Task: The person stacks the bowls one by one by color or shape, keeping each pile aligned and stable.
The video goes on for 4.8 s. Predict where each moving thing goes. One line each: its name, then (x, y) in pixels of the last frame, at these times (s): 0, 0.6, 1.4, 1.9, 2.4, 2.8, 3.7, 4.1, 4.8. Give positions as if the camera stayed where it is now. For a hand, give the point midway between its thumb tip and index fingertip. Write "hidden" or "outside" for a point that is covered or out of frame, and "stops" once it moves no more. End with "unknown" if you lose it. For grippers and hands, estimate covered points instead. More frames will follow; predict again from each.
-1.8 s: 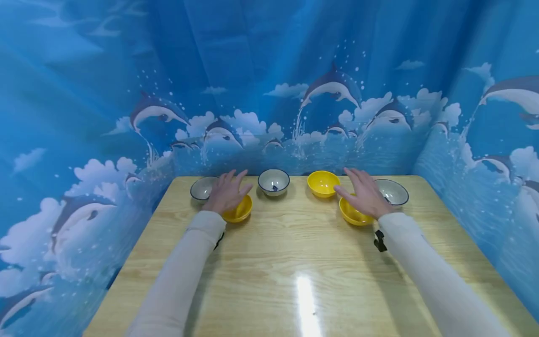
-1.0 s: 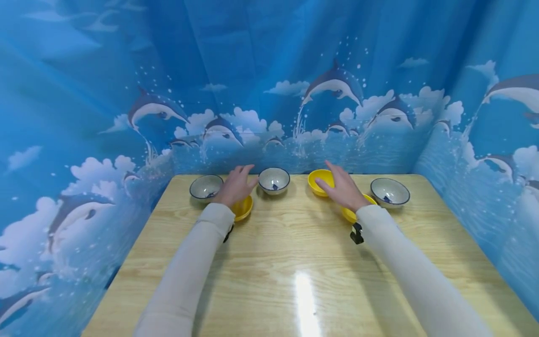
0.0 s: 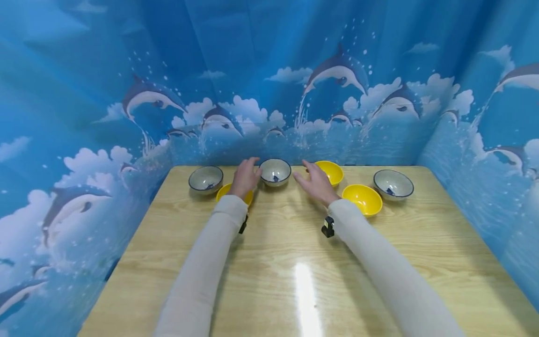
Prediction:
gray ceramic bowl with blue rim: (275, 172) (275, 172) (274, 172) (275, 173) (276, 173) (277, 174) (279, 183) (280, 188) (279, 199)
left hand: (260, 163) (261, 165) (261, 166) (260, 166) (260, 168) (262, 167) (263, 176) (265, 180) (263, 191)
right hand: (298, 166) (296, 165) (289, 169) (288, 170) (289, 169) (292, 170) (294, 178) (298, 181) (297, 192)

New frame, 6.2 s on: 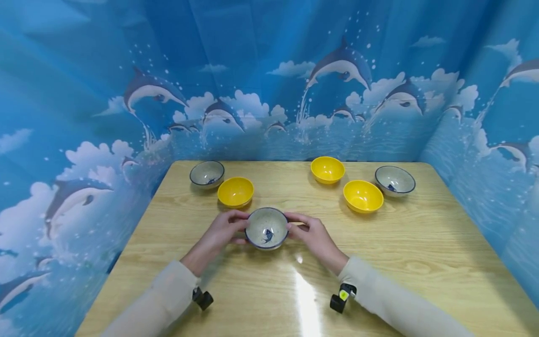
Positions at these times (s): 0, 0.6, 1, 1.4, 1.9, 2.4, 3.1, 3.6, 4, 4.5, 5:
gray ceramic bowl with blue rim: (267, 228) (264, 237) stops
left hand: (249, 219) (246, 227) (247, 228) (246, 227) (226, 214) (203, 196) (186, 180) (187, 175) stops

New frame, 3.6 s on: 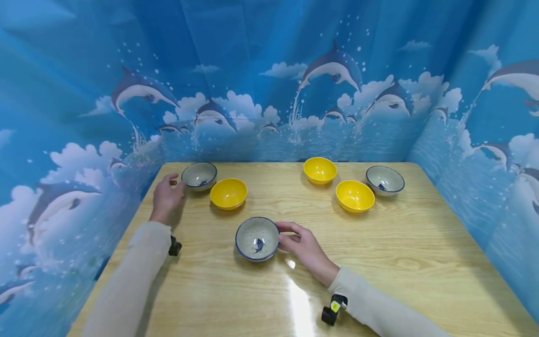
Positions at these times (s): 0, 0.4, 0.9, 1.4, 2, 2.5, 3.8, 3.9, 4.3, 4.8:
gray ceramic bowl with blue rim: (199, 176) (199, 176) (200, 177) (200, 176) (201, 174) (203, 173) (235, 199) (237, 202) (241, 209) (246, 217)
left hand: (178, 177) (180, 176) (181, 176) (183, 178) (183, 175) (184, 169) (221, 188) (224, 190) (229, 197) (234, 202)

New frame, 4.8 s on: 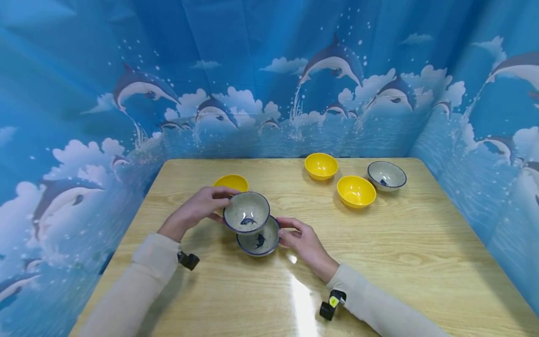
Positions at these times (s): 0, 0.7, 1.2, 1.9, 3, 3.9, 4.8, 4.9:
gray ceramic bowl with blue rim: (247, 213) (254, 224) (256, 228) stops
left hand: (235, 199) (244, 207) (247, 210) stops
right hand: (277, 226) (277, 226) (277, 227) (277, 227) (277, 227) (282, 224) (317, 204) (320, 201)

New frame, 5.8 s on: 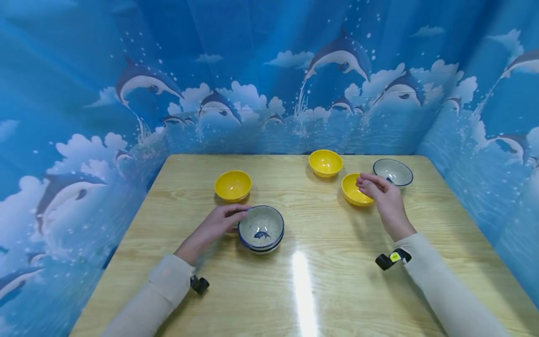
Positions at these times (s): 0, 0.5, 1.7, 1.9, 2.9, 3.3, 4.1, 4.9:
gray ceramic bowl with blue rim: (393, 172) (393, 172) (393, 172) (393, 172) (391, 174) (391, 175) (393, 170) (368, 168)
right hand: (362, 176) (383, 169) (414, 164) (414, 167) (409, 175) (409, 177) (410, 171) (388, 163)

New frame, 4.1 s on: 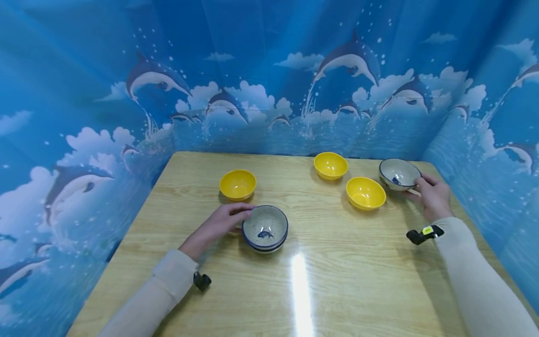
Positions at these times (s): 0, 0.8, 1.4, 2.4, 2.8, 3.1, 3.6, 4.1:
gray ceramic bowl with blue rim: (400, 174) (376, 171) (352, 180) (319, 197) (308, 200) (298, 203) (287, 207) (275, 213)
right hand: (416, 176) (395, 167) (370, 173) (335, 187) (324, 190) (315, 192) (303, 196) (292, 198)

